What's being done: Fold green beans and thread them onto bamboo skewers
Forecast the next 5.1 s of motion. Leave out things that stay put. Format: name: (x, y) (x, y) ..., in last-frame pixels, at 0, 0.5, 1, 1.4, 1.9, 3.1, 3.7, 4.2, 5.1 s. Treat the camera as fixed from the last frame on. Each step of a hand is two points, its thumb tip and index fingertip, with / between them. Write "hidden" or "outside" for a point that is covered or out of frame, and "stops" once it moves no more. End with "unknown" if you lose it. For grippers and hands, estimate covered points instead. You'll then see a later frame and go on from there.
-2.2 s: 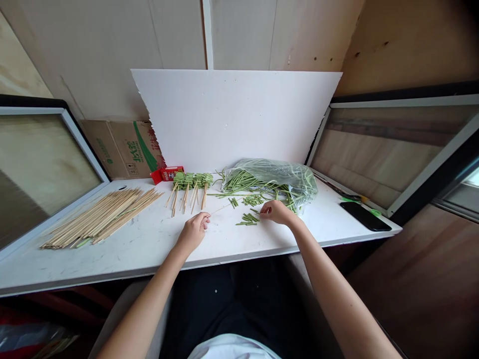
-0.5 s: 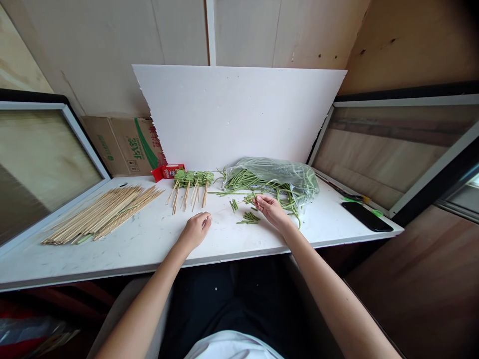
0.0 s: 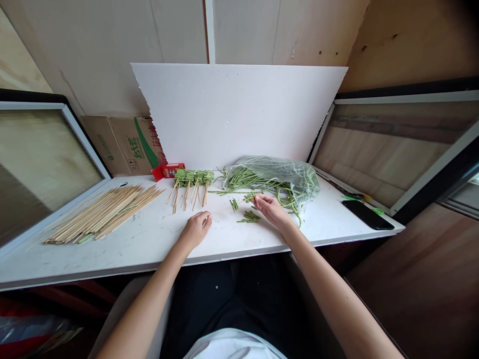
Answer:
green bean piece: (254, 200) (255, 201) (254, 201) (253, 200) (250, 200) (242, 201) (236, 201) stops
right hand: (257, 197)/(255, 203) (257, 198)/(254, 201) (255, 199)/(254, 202) (253, 196)/(252, 199) (251, 195)/(251, 199) (245, 200)/(243, 202) (251, 203)/(254, 206) (256, 199)/(255, 203) (256, 198)/(255, 201)

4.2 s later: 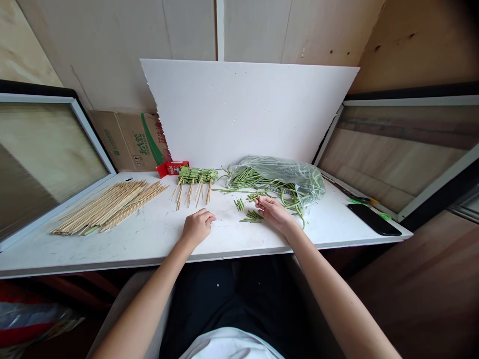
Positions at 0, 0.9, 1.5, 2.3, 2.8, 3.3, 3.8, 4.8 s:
green bean piece: (257, 201) (259, 201) (257, 202) (247, 202) (242, 200) (242, 199) (244, 203) hidden
green bean piece: hidden hidden hidden hidden (259, 215) (259, 206) (261, 199) (258, 201)
right hand: (260, 199)/(259, 204) (261, 198)/(259, 201) (256, 199)/(256, 204) (251, 199)/(248, 206) (258, 218)/(259, 217) (257, 214)/(259, 210) (263, 199)/(262, 205) (260, 200)/(257, 204)

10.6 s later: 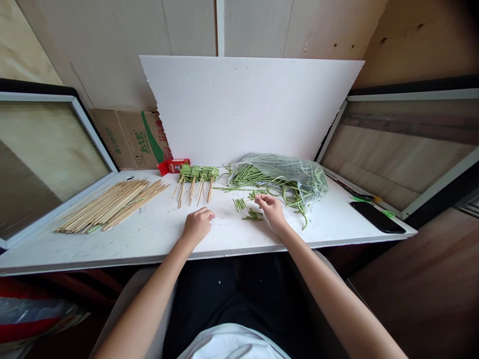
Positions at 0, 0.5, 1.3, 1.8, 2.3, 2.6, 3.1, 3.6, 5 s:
green bean piece: (255, 199) (255, 200) (248, 201) (244, 198) hidden hidden hidden hidden hidden
green bean piece: hidden hidden hidden (252, 213) (259, 200) stops
right hand: (256, 196)/(254, 202) (255, 196)/(253, 201) (251, 200)/(249, 205) (253, 212)/(252, 213) (260, 197)/(258, 204) (261, 196)/(258, 202) (260, 197)/(259, 203) (260, 197)/(257, 203) (258, 196)/(255, 201)

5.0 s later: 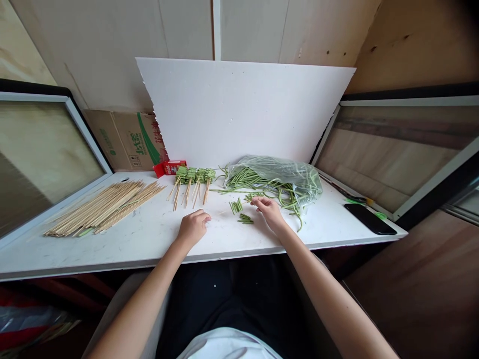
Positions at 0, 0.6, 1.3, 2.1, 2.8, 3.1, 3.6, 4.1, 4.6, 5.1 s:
green bean piece: (252, 201) (251, 202) (251, 203) (246, 201) (243, 204) (242, 201) (241, 201) hidden hidden hidden
green bean piece: hidden hidden hidden hidden hidden hidden (245, 213) (255, 201) stops
right hand: (254, 198)/(251, 203) (251, 199)/(250, 204) (251, 201)/(249, 205) (251, 197)/(248, 205) (245, 205)/(243, 212) (247, 209)/(246, 212) (246, 214)/(245, 213) (256, 199)/(253, 199) stops

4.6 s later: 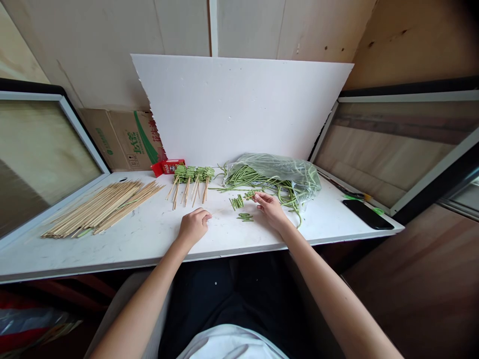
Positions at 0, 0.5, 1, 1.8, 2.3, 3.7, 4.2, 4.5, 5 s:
green bean piece: (254, 197) (253, 198) (254, 197) (253, 199) (252, 200) (240, 197) hidden hidden hidden
green bean piece: hidden hidden hidden hidden hidden (245, 215) (252, 202) (254, 199) (254, 198)
right hand: (256, 196)/(253, 195) (255, 196)/(253, 195) (255, 196)/(253, 195) (254, 198)/(252, 199) (252, 199)/(250, 200) (243, 215)/(245, 215) (250, 202)/(250, 203) (255, 196)/(254, 201) (254, 197)/(254, 201)

